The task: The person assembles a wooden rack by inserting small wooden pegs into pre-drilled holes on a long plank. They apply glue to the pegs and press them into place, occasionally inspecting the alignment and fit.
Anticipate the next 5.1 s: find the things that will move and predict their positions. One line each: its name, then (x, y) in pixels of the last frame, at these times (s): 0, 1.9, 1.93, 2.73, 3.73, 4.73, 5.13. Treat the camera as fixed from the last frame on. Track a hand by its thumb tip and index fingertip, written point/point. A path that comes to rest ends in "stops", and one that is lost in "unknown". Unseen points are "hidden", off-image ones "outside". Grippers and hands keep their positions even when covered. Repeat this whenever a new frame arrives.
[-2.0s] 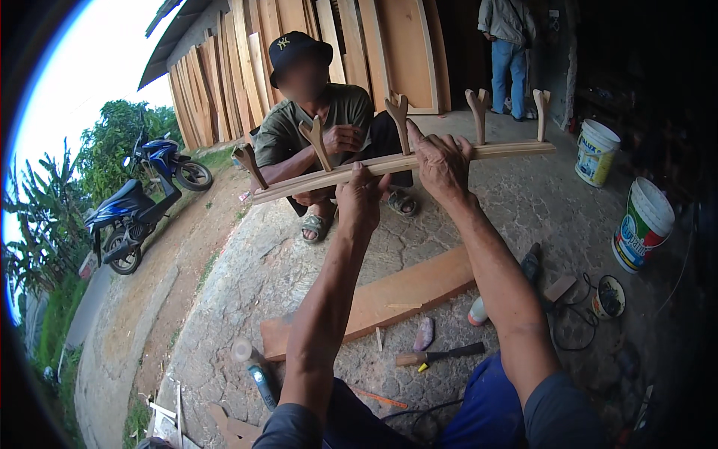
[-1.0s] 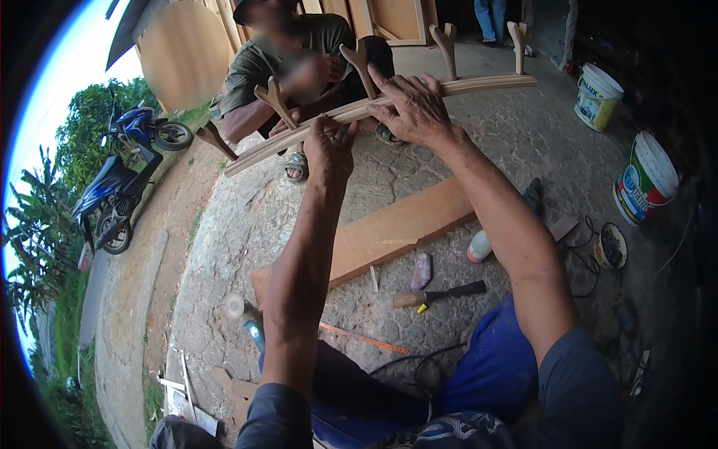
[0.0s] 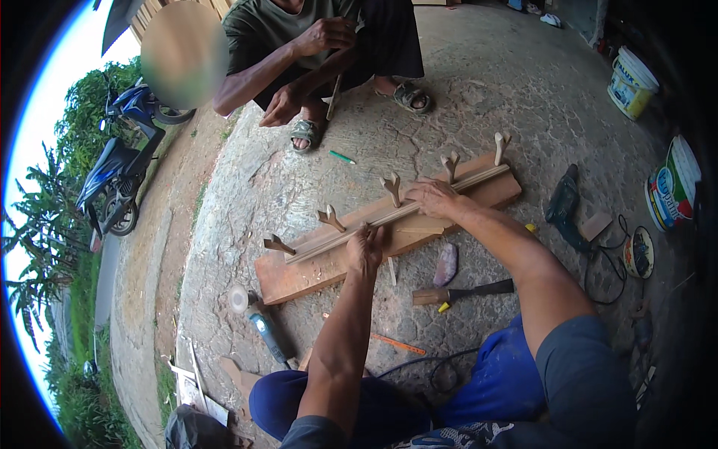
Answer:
wooden rack with Y-shaped pegs: (393, 216) (421, 219) (399, 211) (398, 229) stops
left hand: (363, 222)/(365, 222) (371, 187)/(363, 177) (372, 188)/(363, 177) (379, 191)/(364, 179) outside/(415, 429) (688, 258)/(673, 262) unknown
right hand: (420, 211)/(406, 198) (456, 251)/(451, 228) (481, 263)/(479, 241) (513, 405)/(534, 398) outside unknown

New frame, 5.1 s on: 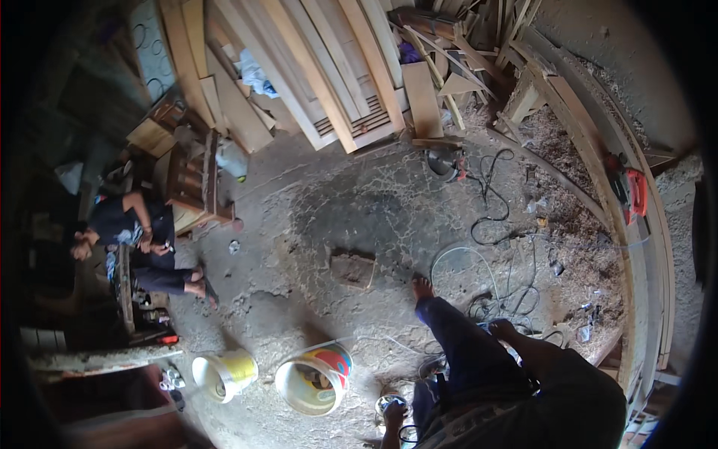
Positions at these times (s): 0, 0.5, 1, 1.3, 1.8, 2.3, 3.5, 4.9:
ball-peen hammer: (376, 148) (376, 148) (381, 147) (400, 165) (422, 243) (391, 369) outside outside
left hand: (398, 399)/(399, 394) (375, 244)/(368, 234) (330, 181)/(329, 175) (331, 178)/(334, 171) (368, 191)/(372, 187) (394, 209)/(400, 210) (532, 409)/(530, 399) (541, 436)/(544, 435)
right hand: (490, 326)/(490, 327) (393, 206)/(393, 206) (380, 158)/(383, 155) (389, 180)/(392, 177) (398, 249)/(401, 252) (387, 363)/(380, 360) outside outside

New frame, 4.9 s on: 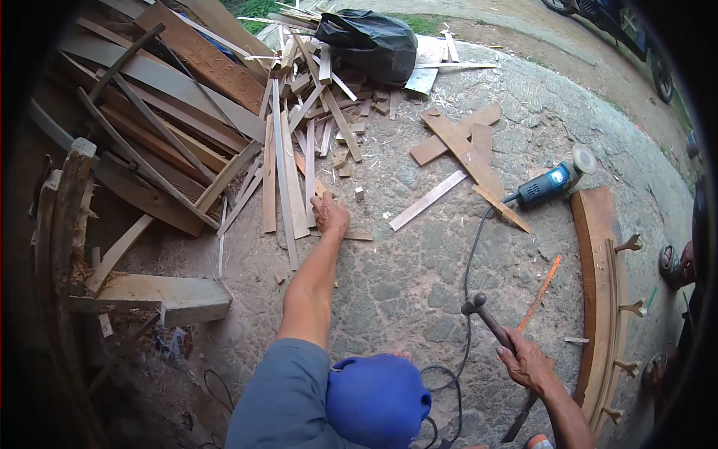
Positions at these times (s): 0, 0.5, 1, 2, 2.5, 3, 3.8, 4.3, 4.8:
ball-peen hammer: (492, 324) (482, 331) (498, 324) (502, 390) (507, 402) (511, 410) (643, 396) (640, 378) (639, 382)
pale flat wooden strip: (311, 140) (311, 140) (309, 142) (663, 368) (652, 395) (648, 388) stops
short brown wood offcut: (355, 236) (318, 269) (330, 285) hidden hidden hidden hidden hidden hidden
left hand: (339, 206)/(332, 198) (324, 187)/(323, 185) (335, 147)/(323, 143) (612, 314)/(605, 304) (632, 366)/(618, 372) (628, 362)/(616, 365) (627, 356)/(613, 359) stops
right hand: (500, 353)/(503, 332) (494, 356)/(495, 334) (505, 350)/(509, 328) (491, 415)/(497, 404) (492, 423)/(498, 414) (495, 430)/(504, 419) (623, 414)/(647, 398) (621, 403)/(644, 380) (624, 403)/(648, 380)

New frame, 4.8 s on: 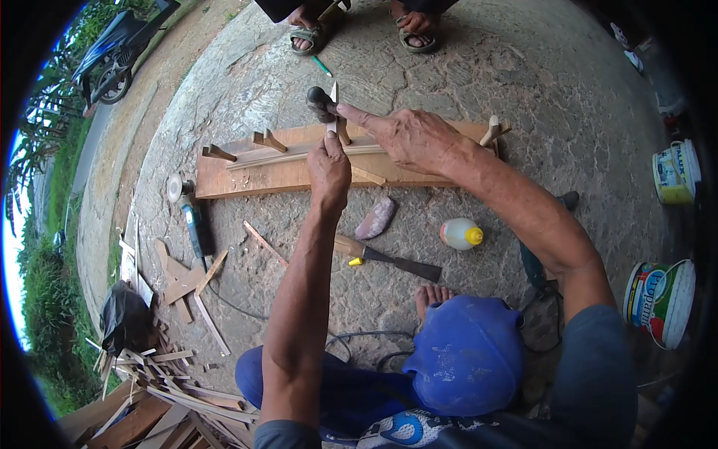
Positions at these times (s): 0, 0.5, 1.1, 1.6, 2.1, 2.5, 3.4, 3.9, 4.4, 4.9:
ball-peen hammer: (348, 114) (350, 109) (344, 99) (332, 71) (370, 270) (380, 293) (390, 297) stops
pale flat wooden strip: (333, 116) (336, 112) (332, 111) (328, 115) (281, 207) (307, 238) (312, 233) (317, 230) (318, 237) (318, 237)
small wooden peg half: (364, 116) (364, 116) (364, 116) (364, 116) (364, 116) (364, 116) (386, 113) (379, 87) (358, 119) (361, 128)
left hand: (331, 131)/(339, 150) (331, 133)/(343, 151) (329, 133)/(342, 151) (336, 129)/(348, 131) (283, 225)/(300, 231) (319, 248)/(313, 254) (320, 253)/(312, 249) (322, 252)/(313, 248) (289, 200)/(286, 191) (316, 189)/(317, 181)
right hand: (384, 131)/(347, 96) (385, 131)/(345, 99) (383, 122)/(344, 90) (389, 115)/(356, 64) (389, 291)/(377, 254) (399, 306)/(397, 294) (388, 107)/(382, 101) (365, 82)/(358, 74) (358, 117)/(352, 106) (363, 126)/(366, 117)

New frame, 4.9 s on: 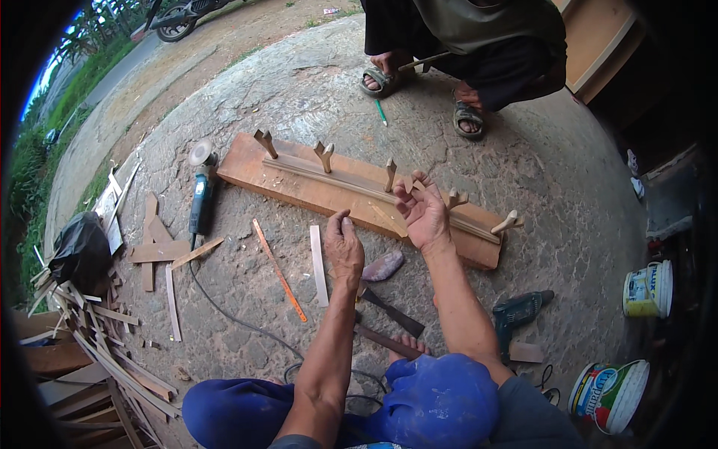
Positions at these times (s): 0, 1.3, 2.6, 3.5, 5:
left hand: (346, 218)/(347, 212) (400, 183)/(395, 180) (401, 184)/(392, 183) (400, 185)/(392, 184) (401, 199)/(415, 191)
right hand: (415, 182)/(418, 175) (404, 177)/(407, 164) (399, 179)/(407, 165) (399, 180)/(407, 165) (433, 191)/(434, 176)

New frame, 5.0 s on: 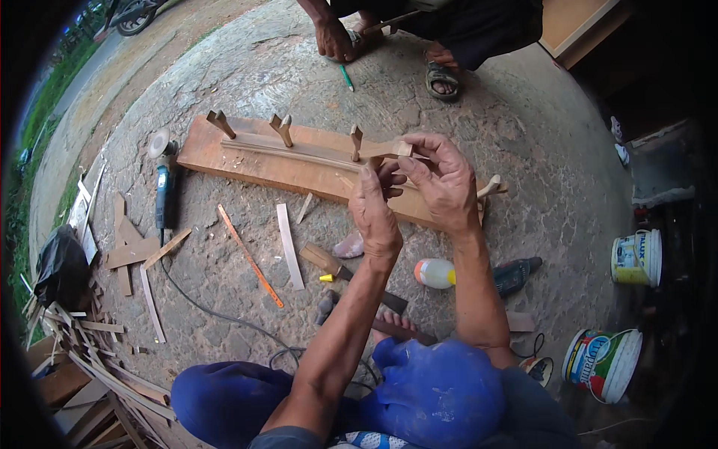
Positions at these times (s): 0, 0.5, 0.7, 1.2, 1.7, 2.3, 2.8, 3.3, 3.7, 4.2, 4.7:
small wooden peg half: (385, 150) (369, 156) (399, 170) (407, 175) (410, 181) (410, 182) (414, 186) (410, 186) (410, 188) (404, 183) (406, 181)
glue bottle with yellow nozzle: (435, 273) (435, 273) (438, 273) (489, 213) (479, 177) (478, 170) (488, 157) (490, 159) (487, 158) (470, 169) (474, 170)
left hand: (369, 168)/(385, 159) (355, 151)/(376, 148) (382, 161)/(404, 161) (394, 163)/(408, 163) (400, 166)/(413, 174) (404, 170)/(417, 173) (408, 172)/(419, 174) (403, 172)/(417, 176) (404, 174)/(417, 175) (399, 172)/(411, 174) (396, 171)/(410, 171)
right hand: (404, 158)/(405, 141) (477, 275)/(495, 241) (424, 291)/(450, 258) (491, 232)/(505, 188) (505, 183)/(480, 160) (503, 178)/(478, 155) (509, 166)/(482, 141) (506, 166)/(484, 146) (502, 166)/(481, 145) (490, 171)/(467, 152) (491, 174)/(470, 154)

